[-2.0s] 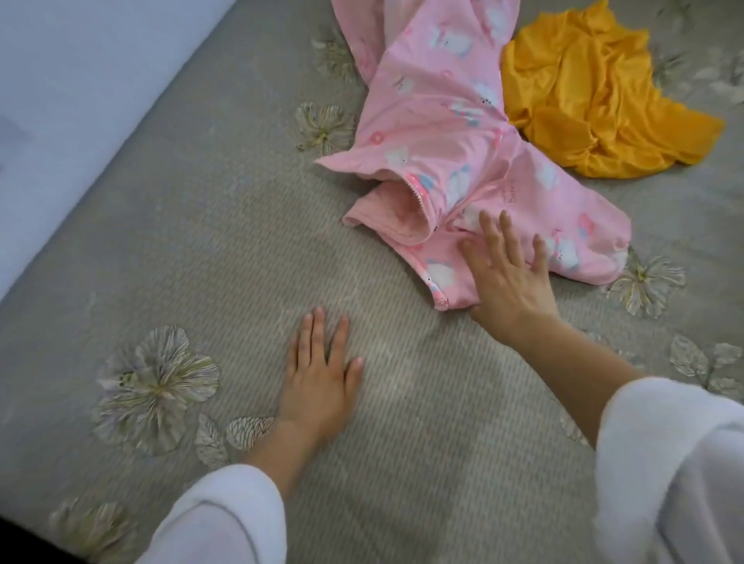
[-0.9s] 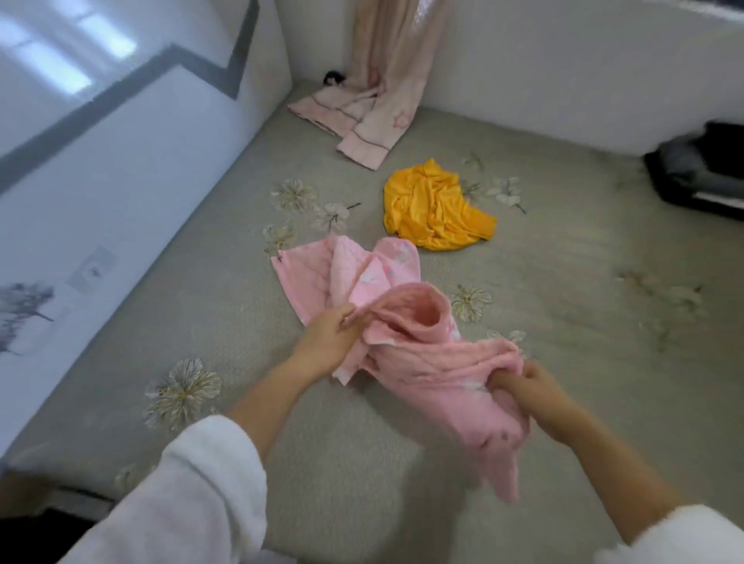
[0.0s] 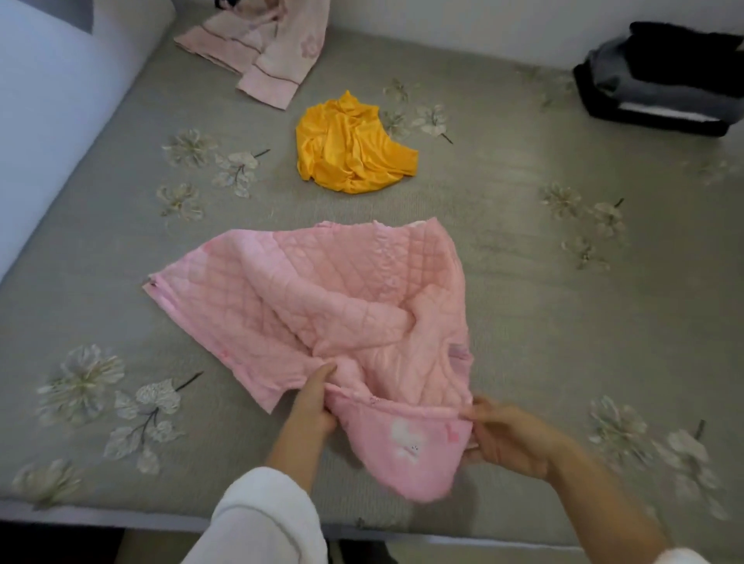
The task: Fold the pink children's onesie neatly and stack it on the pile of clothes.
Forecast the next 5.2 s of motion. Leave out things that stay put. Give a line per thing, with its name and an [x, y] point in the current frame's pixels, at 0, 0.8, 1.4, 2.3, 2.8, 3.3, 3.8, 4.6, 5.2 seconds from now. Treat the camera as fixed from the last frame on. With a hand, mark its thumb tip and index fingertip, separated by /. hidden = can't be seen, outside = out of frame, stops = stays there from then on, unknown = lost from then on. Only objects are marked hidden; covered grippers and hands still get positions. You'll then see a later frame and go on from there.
pink children's onesie: [349, 331] [340, 197] [352, 325] [339, 328] [340, 324] [376, 313] [363, 307] [368, 318] [368, 318]
left hand: [339, 363]/[347, 376] [186, 115]/[219, 127] [261, 380]/[266, 380] [322, 403]/[327, 383] [299, 288]/[285, 275] [345, 299]/[342, 280] [236, 292]/[216, 301] [359, 367]/[358, 341] [370, 345]/[366, 318]
right hand: [450, 407]/[428, 395] [479, 125]/[472, 126] [459, 357]/[457, 367] [367, 394]/[356, 383] [423, 310]/[425, 313] [433, 331]/[454, 317] [372, 290]/[373, 295] [382, 347]/[393, 320] [454, 347]/[468, 337]

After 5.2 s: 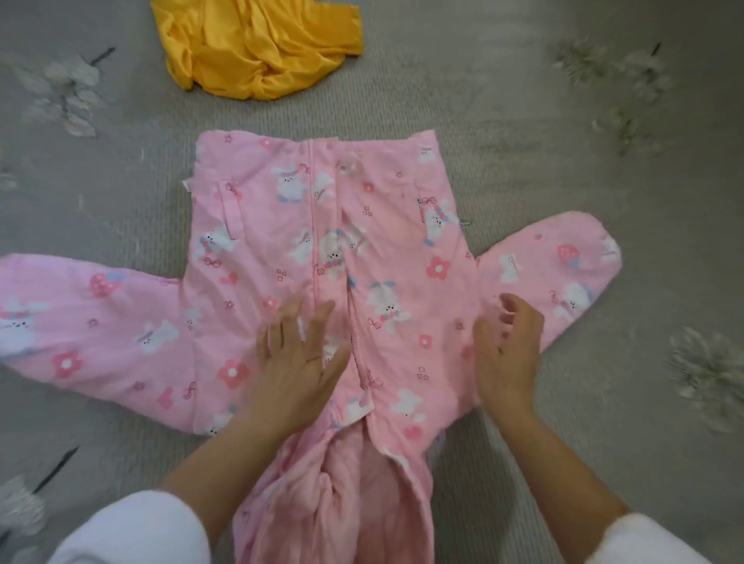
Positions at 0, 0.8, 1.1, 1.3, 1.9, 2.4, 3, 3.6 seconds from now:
pink children's onesie: [337, 302] [337, 286] [331, 287] [329, 292] [328, 303] [342, 288] [338, 331] [332, 287]
left hand: [347, 344]/[331, 297] [387, 320]/[358, 272] [386, 320]/[361, 276] [366, 324]/[364, 279] [128, 306]/[114, 299] [318, 310]/[307, 263] [237, 487]/[272, 434] [266, 302]/[277, 340]
right hand: [482, 316]/[499, 294] [385, 275]/[386, 239] [389, 286]/[384, 248] [387, 284]/[381, 246] [348, 327]/[361, 271] [369, 297]/[374, 254] [431, 471]/[413, 425] [427, 315]/[439, 300]

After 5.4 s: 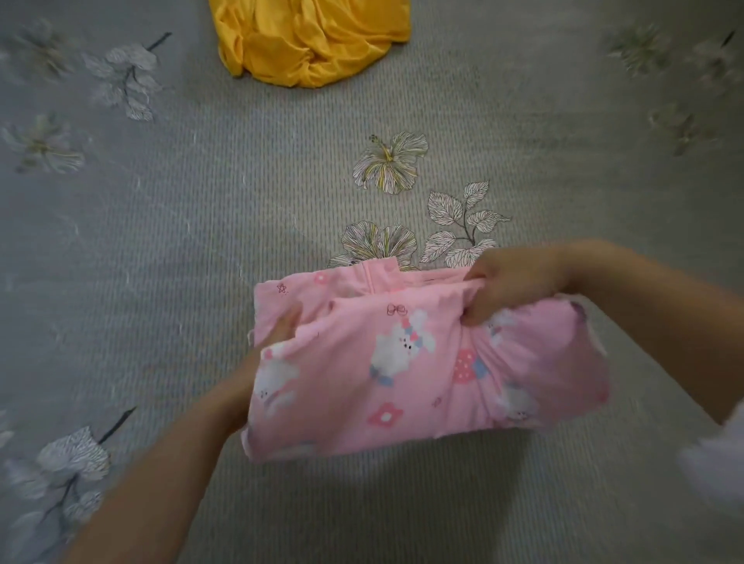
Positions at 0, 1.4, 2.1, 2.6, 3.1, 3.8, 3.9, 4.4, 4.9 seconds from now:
pink children's onesie: [418, 361] [414, 373] outside hidden hidden outside outside outside outside
left hand: [286, 327]/[312, 334] [307, 340]/[252, 325] [419, 442]/[394, 397] outside unknown
right hand: [466, 326]/[473, 321] [468, 322]/[499, 328] outside unknown

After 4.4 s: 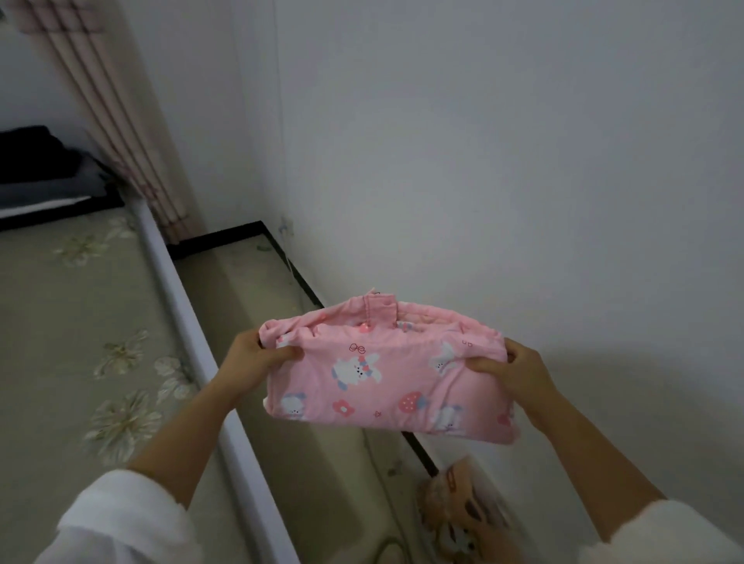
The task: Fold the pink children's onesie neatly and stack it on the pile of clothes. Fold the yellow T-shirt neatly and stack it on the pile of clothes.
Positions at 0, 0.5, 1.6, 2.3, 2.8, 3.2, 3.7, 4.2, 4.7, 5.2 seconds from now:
pink children's onesie: [387, 372] [305, 273] [82, 112] outside outside outside outside outside outside hidden
left hand: [302, 348]/[295, 334] [231, 267]/[221, 270] [18, 117]/[2, 116] outside outside outside outside outside [12, 145]/outside [63, 282]/[27, 308]
right hand: [467, 364]/[474, 349] [364, 258]/[363, 248] [127, 103]/[126, 100] outside/[0, 98] outside/[3, 102] outside [1, 151]/outside outside [46, 140]/[18, 134] [59, 274]/[1, 284]

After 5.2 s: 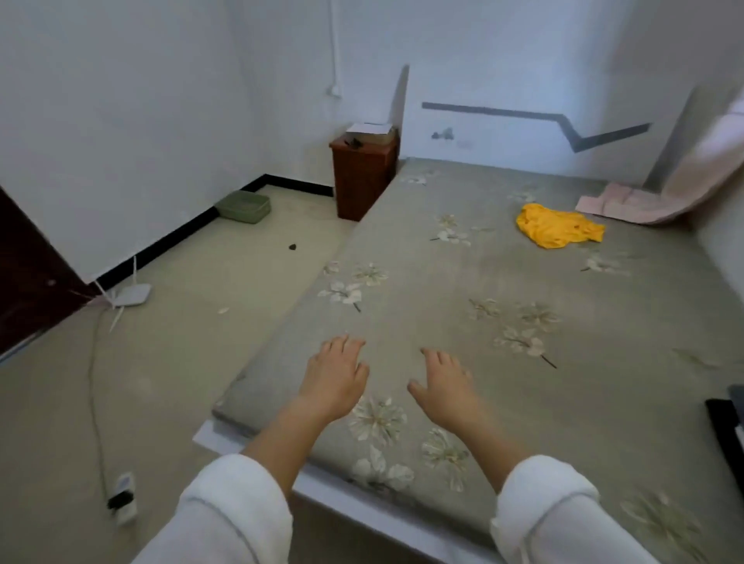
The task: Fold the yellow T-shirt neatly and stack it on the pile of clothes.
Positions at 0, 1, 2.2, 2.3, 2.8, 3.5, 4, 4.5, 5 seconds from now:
yellow T-shirt: [555, 227] [555, 227] [555, 227] [555, 227] [555, 227] [555, 227] [555, 227] [524, 222] [453, 213]
left hand: [364, 357]/[360, 335] [128, 235]/[136, 228] [299, 165]/[309, 165] [312, 160]/[321, 161] [374, 140]/[382, 142] [452, 178]/[458, 181] [474, 204]/[484, 205] [475, 203]/[485, 203] [441, 205]/[455, 206]
right hand: [409, 376]/[424, 346] [175, 252]/[194, 236] [314, 185]/[332, 182] [325, 179]/[343, 177] [386, 158]/[400, 160] [458, 191]/[469, 195] [497, 216]/[512, 216] [486, 215]/[492, 217] [417, 201]/[420, 204]

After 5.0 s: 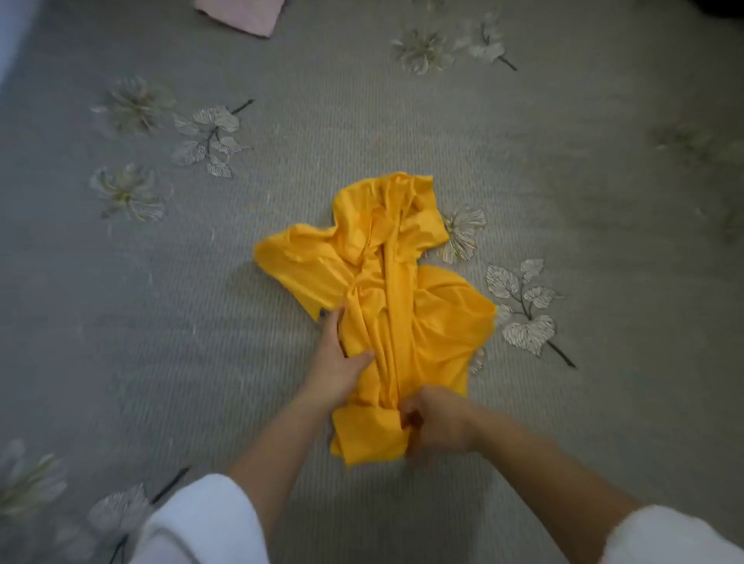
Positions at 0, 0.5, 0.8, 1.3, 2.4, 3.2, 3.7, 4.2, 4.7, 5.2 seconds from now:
yellow T-shirt: [389, 308] [411, 416] [435, 404] [455, 416] [555, 432] [506, 488] [472, 493] [480, 513] [504, 560] outside
left hand: [378, 350]/[348, 305] outside/[353, 531] [288, 524]/[274, 558] [397, 415]/[368, 386] [438, 445]/[433, 430] outside/[254, 563] outside outside [596, 557]/[586, 548] outside
right hand: [404, 454]/[397, 440] [437, 441]/[462, 420] [575, 419]/[563, 434] [452, 461]/[458, 409] [734, 560]/[698, 499] outside [572, 508]/[577, 507] [640, 556]/[653, 545] outside outside

